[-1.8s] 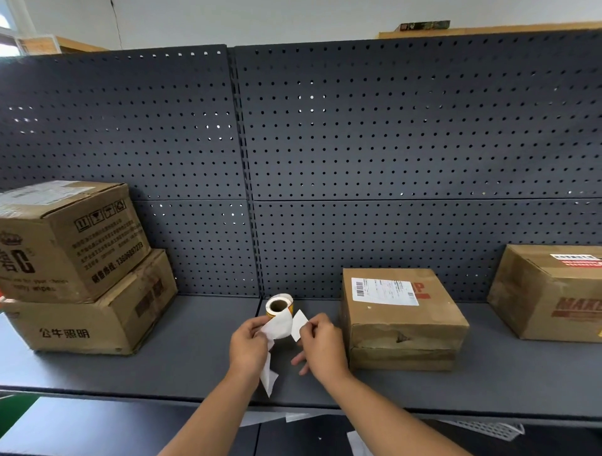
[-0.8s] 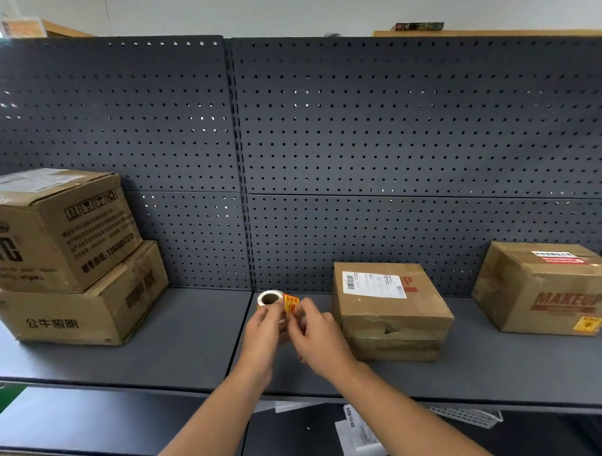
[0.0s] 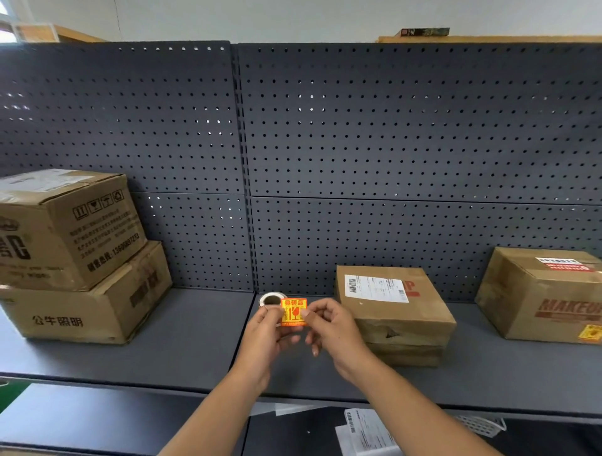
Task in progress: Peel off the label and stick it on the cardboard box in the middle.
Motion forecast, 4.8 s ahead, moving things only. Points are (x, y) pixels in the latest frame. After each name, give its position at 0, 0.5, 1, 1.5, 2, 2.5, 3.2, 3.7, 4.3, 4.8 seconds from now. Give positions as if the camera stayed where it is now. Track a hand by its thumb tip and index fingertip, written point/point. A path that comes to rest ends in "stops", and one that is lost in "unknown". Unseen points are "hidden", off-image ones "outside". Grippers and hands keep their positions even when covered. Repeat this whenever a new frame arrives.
yellow and red fragile label: (293, 311) (307, 296) (360, 287) (426, 293) (435, 305) (434, 306) (432, 307) (430, 307) (428, 311) (426, 312)
left hand: (281, 312)/(292, 310) (300, 302)/(304, 298) (350, 293)/(341, 275) (414, 294)/(408, 291) (422, 300)/(423, 302) (419, 300)/(420, 301) (429, 299)/(419, 300) (422, 297)/(413, 294) (421, 299)/(412, 294) (425, 288)/(412, 287)
right hand: (303, 312)/(306, 314) (318, 296)/(319, 300) (372, 284)/(377, 277) (435, 292)/(445, 294) (440, 302)/(450, 303) (439, 304)/(448, 304) (438, 304)/(447, 305) (430, 304)/(447, 306) (434, 303)/(448, 302) (431, 294)/(437, 313)

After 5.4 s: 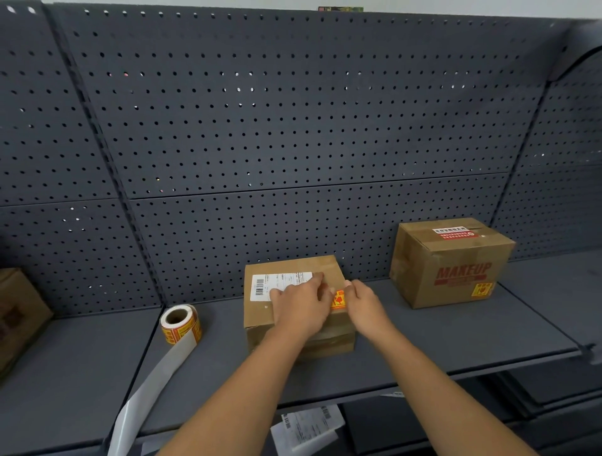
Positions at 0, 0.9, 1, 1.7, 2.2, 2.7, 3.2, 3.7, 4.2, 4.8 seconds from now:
yellow and red fragile label: (338, 299) (335, 299) (336, 300) (336, 300) (336, 298) (339, 299) (337, 298) (337, 298) (343, 325) (338, 345)
left hand: (330, 282)/(321, 272) (335, 291)/(322, 271) (333, 292)/(323, 271) (331, 296)/(324, 273) (327, 293)/(329, 279) (329, 290)/(327, 288) (270, 281)/(247, 265) (268, 279)/(263, 296) (276, 307)/(261, 281) (240, 283)/(235, 274)
right hand: (348, 281)/(345, 299) (342, 288)/(339, 306) (345, 289)/(337, 305) (347, 286)/(342, 305) (352, 288)/(345, 311) (345, 285)/(343, 304) (344, 266)/(345, 284) (340, 277)/(334, 286) (348, 296)/(349, 269) (355, 280)/(362, 264)

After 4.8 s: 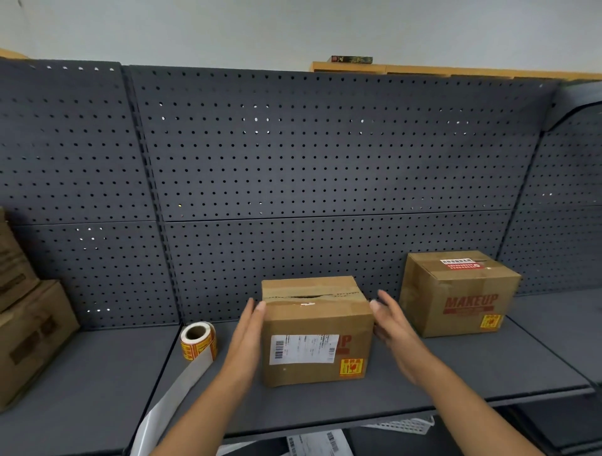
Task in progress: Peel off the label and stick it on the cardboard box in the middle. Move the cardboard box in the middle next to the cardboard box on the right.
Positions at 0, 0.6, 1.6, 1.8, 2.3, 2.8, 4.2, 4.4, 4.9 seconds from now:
yellow and red fragile label: (351, 367) (362, 364) (538, 372) (558, 367) (560, 362) (557, 362) hidden hidden hidden
cardboard box with white shipping label and red lettering: (315, 331) (326, 329) (505, 329) (524, 328) (530, 321) (532, 321) (444, 336) stops
left hand: (263, 301)/(255, 294) (281, 299)/(292, 298) (442, 297)/(422, 289) (465, 298)/(438, 289) (479, 294)/(446, 288) (474, 289)/(459, 278) (236, 333)/(231, 300) (178, 345)/(172, 312) outside
right hand: (368, 303)/(373, 290) (367, 293)/(356, 297) (538, 295)/(526, 297) (555, 294)/(540, 301) (562, 294)/(547, 300) (560, 294)/(558, 291) (308, 325)/(309, 294) (259, 329)/(260, 300) (125, 333)/(127, 304)

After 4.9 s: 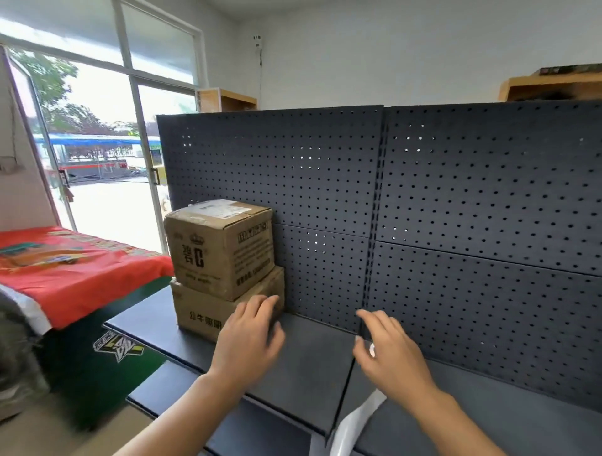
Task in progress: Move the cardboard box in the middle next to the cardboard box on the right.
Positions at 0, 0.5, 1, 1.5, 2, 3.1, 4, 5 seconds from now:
baby wipes cardboard box: (220, 248) (220, 248) (222, 249) (223, 250) (228, 246) (481, 332) (529, 401) (552, 395)
left hand: (278, 326)/(275, 300) (196, 277)/(192, 256) (174, 199)/(159, 204) (181, 208)/(189, 221) (186, 207)/(191, 219) (425, 272)/(410, 258) (476, 353)/(446, 329) (527, 368)/(487, 334)
right hand: (356, 335)/(356, 309) (267, 278)/(272, 257) (243, 210)/(268, 210) (226, 214)/(262, 216) (243, 209)/(278, 207) (564, 300)/(549, 287) outside outside/(590, 388)

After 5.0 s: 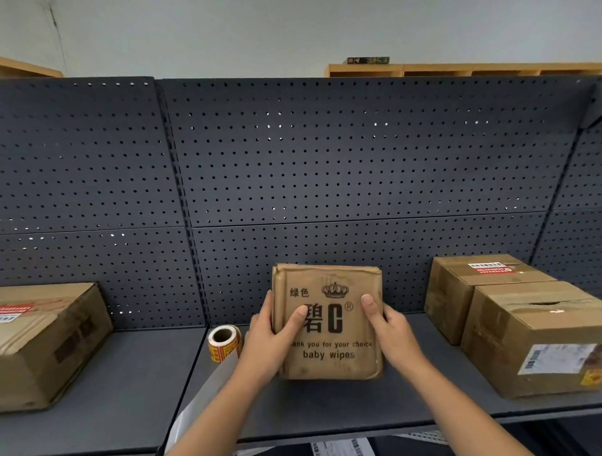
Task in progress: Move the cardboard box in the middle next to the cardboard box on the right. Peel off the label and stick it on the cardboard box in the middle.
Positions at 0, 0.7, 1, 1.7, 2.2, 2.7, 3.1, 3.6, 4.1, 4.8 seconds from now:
roll of yellow and red labels: (225, 342) (225, 342) (225, 342) (231, 344) (215, 346) stops
left hand: (306, 309)/(287, 289) (287, 285)/(286, 290) (288, 281)/(289, 283) (231, 334)/(228, 330) (221, 372)/(228, 366) (226, 379)/(236, 363) (227, 372)/(236, 375) (217, 374)/(231, 366) (202, 375)/(216, 364) (189, 378)/(202, 368)
right hand: (364, 295)/(354, 305) (353, 281)/(351, 281) (359, 283)/(355, 282) (332, 284)/(330, 273) (246, 337)/(238, 329) (235, 361)/(231, 364) (230, 363)/(224, 364) (226, 364)/(225, 364) (235, 360)/(230, 368) (236, 352)/(231, 359)

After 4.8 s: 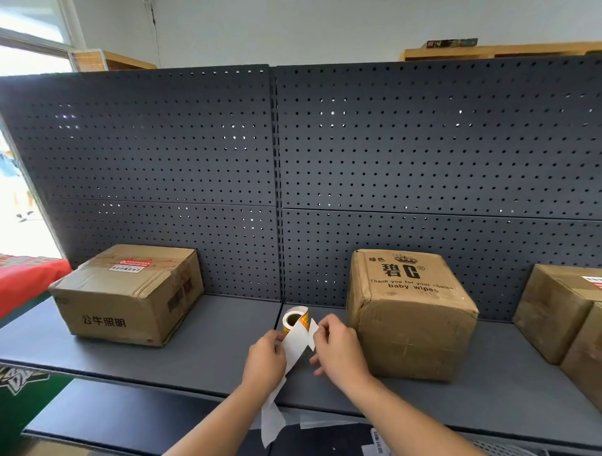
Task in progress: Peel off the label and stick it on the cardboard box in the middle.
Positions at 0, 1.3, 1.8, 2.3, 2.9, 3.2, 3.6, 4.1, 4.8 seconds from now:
roll of yellow and red labels: (295, 322) hidden (314, 328) stops
yellow and red fragile label: (312, 334) (313, 299) (312, 292) (349, 267) (448, 270) (460, 287) (455, 290) (454, 294) (449, 295)
left hand: (274, 344)/(284, 338) (308, 307)/(311, 302) (303, 298)/(305, 297) (337, 267)/(337, 270) (441, 265)/(417, 250) (452, 278)/(432, 263) (447, 280)/(430, 266) (449, 287)/(433, 270) (441, 277)/(431, 277)
right hand: (321, 328)/(316, 334) (325, 310)/(323, 303) (323, 287)/(320, 292) (362, 262)/(359, 263) (458, 265)/(470, 259) (465, 283)/(473, 281) (461, 288)/(467, 288) (459, 289)/(468, 290) (449, 282)/(466, 286)

